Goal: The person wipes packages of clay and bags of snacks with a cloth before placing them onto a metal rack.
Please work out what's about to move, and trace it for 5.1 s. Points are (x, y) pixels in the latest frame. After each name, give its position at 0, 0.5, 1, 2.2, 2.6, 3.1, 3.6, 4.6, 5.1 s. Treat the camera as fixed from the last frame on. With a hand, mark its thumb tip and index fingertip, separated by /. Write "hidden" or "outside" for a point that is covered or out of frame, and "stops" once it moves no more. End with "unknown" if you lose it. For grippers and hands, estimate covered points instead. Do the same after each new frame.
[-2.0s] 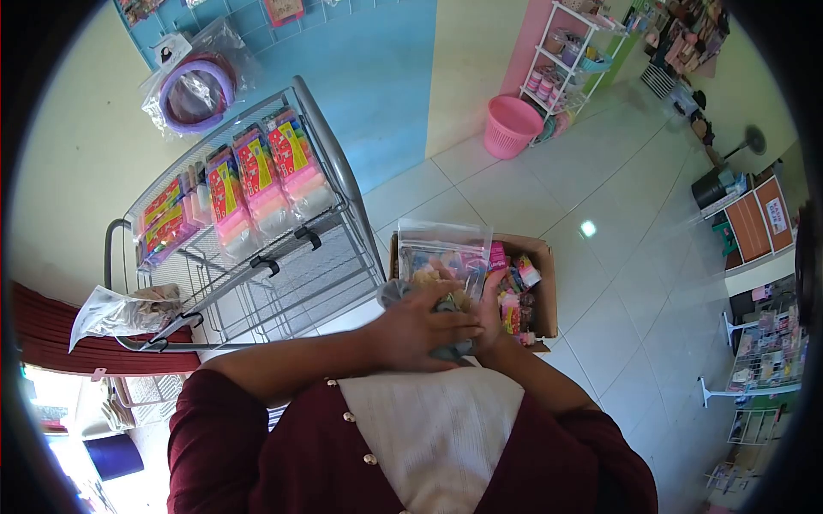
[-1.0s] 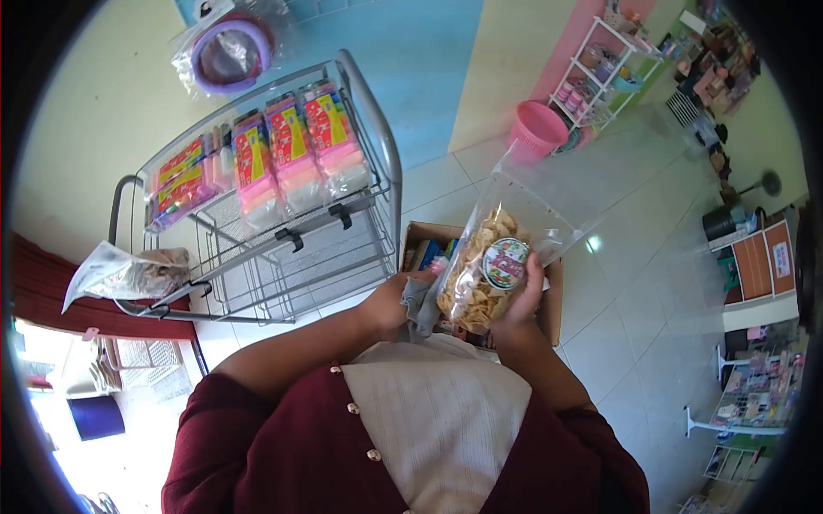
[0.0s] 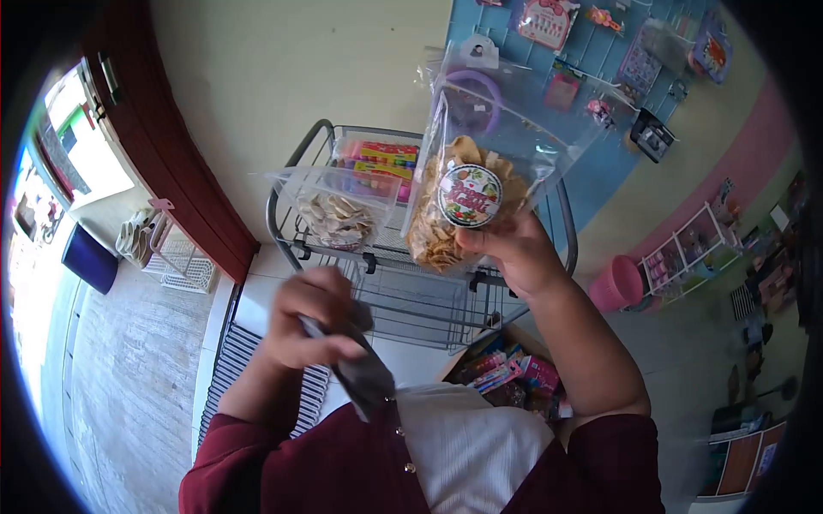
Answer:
grey cloth: (360, 366) (301, 244) (284, 237) (269, 239) (405, 342) (481, 386) (456, 387) (451, 388) (513, 400)
clear bag of golden chips: (473, 186) (418, 203) (404, 207) stops
clear bag of pale brown chips: (334, 212) (337, 205) (323, 205) (325, 198) stops
pack of colourful clay: hidden hidden hidden hidden (484, 362) (484, 362) (484, 362) (484, 362) (532, 355)
left hand: (353, 351)/(329, 338) (312, 189)/(298, 180) (291, 172)/(289, 181) (246, 182)/(244, 170) (392, 329)/(375, 321) (499, 372)/(498, 384) (474, 378)/(467, 366) (467, 384)/(464, 372) (515, 392)/(524, 374)
right hand: (460, 235)/(462, 194) (411, 242)/(411, 181) (399, 242)/(400, 188) (490, 215)/(497, 167) (640, 317)/(624, 297) (608, 379)/(601, 380) (528, 412)/(524, 415) (477, 370)/(482, 372) (531, 372)/(537, 368)

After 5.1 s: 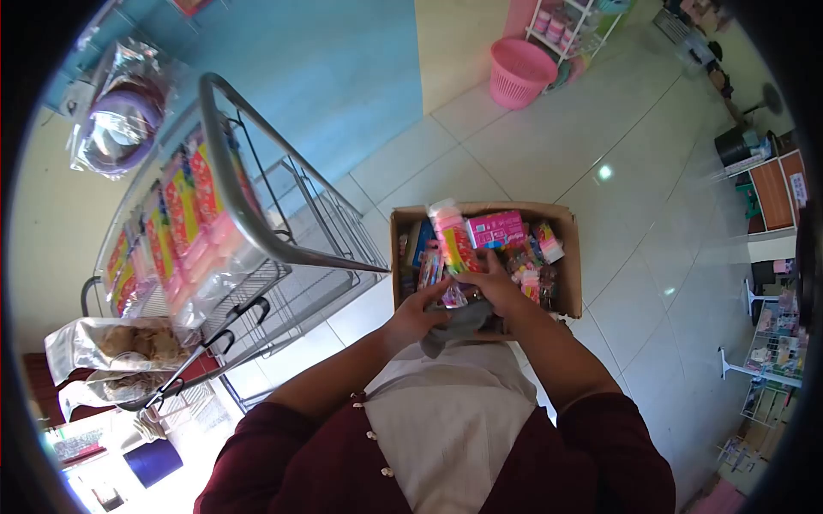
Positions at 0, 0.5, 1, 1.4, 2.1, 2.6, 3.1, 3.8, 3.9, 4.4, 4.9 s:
grey cloth: (457, 325) (481, 255) (497, 335) (489, 438) (115, 314) (106, 402) (102, 397) (158, 339) (162, 345) (86, 337) (156, 354)
pack of colourful clay: (454, 240) (464, 247) (451, 286) (442, 297) (366, 367) (281, 373) (318, 340) (330, 333) (316, 332) (319, 311) (321, 391)
left hand: (449, 318)/(450, 281) (457, 294)/(488, 251) (389, 355)/(457, 344) (366, 451)/(416, 478) (69, 302)/(66, 228) unknown
right hand: (457, 275)/(468, 254) (468, 347)/(475, 244) (480, 394)/(460, 294) (463, 411)/(441, 294) (418, 485)/(335, 370) (316, 489)/(262, 353) (332, 441)/(309, 312) (341, 415)/(324, 297) (339, 425)/(326, 303) (344, 402)/(328, 275) (382, 472)/(315, 347)

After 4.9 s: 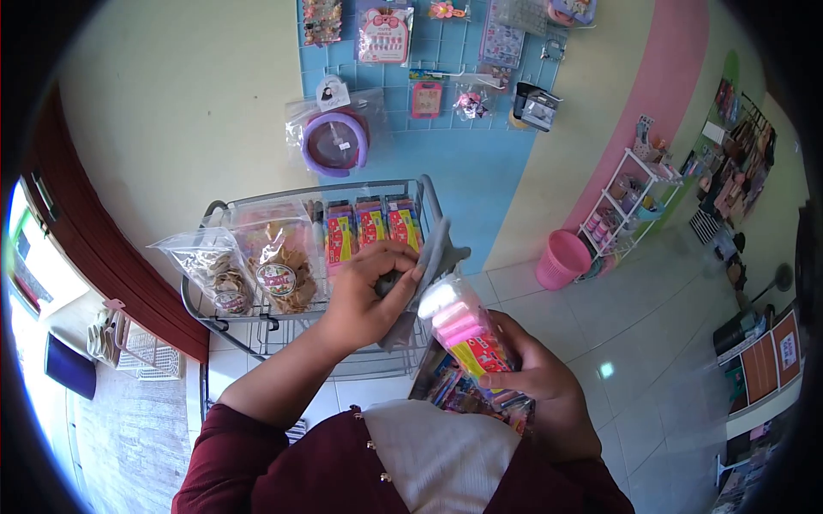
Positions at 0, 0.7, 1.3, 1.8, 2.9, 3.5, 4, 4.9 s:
grey cloth: (422, 276) (121, 348) hidden hidden (173, 252) (196, 332) (189, 319) (192, 319)
clear bag of golden chips: (282, 265) (282, 265) (282, 265) (282, 265) (282, 265) (260, 291) (281, 261) (280, 253)
clear bag of pale brown chips: (216, 272) (216, 272) (216, 272) (216, 272) (216, 272) (191, 298) (222, 270) (226, 266)
pack of colourful clay: (469, 337) (345, 155) (261, 216) hidden (263, 253) (257, 249) hidden hidden
left hand: (413, 274)/(413, 276) (66, 335)/(89, 300) (218, 242)/(228, 222) (225, 269)/(230, 250) (190, 243)/(193, 217) (195, 304)/(195, 281) (200, 270)/(195, 264) (200, 252)/(195, 254)
right hand: (481, 385)/(476, 318) (354, 168)/(362, 144) (271, 238)/(264, 229) (287, 259)/(285, 248) (327, 256)/(308, 228) (285, 305)/(268, 267) (289, 278)/(288, 252) (293, 242)/(303, 249)

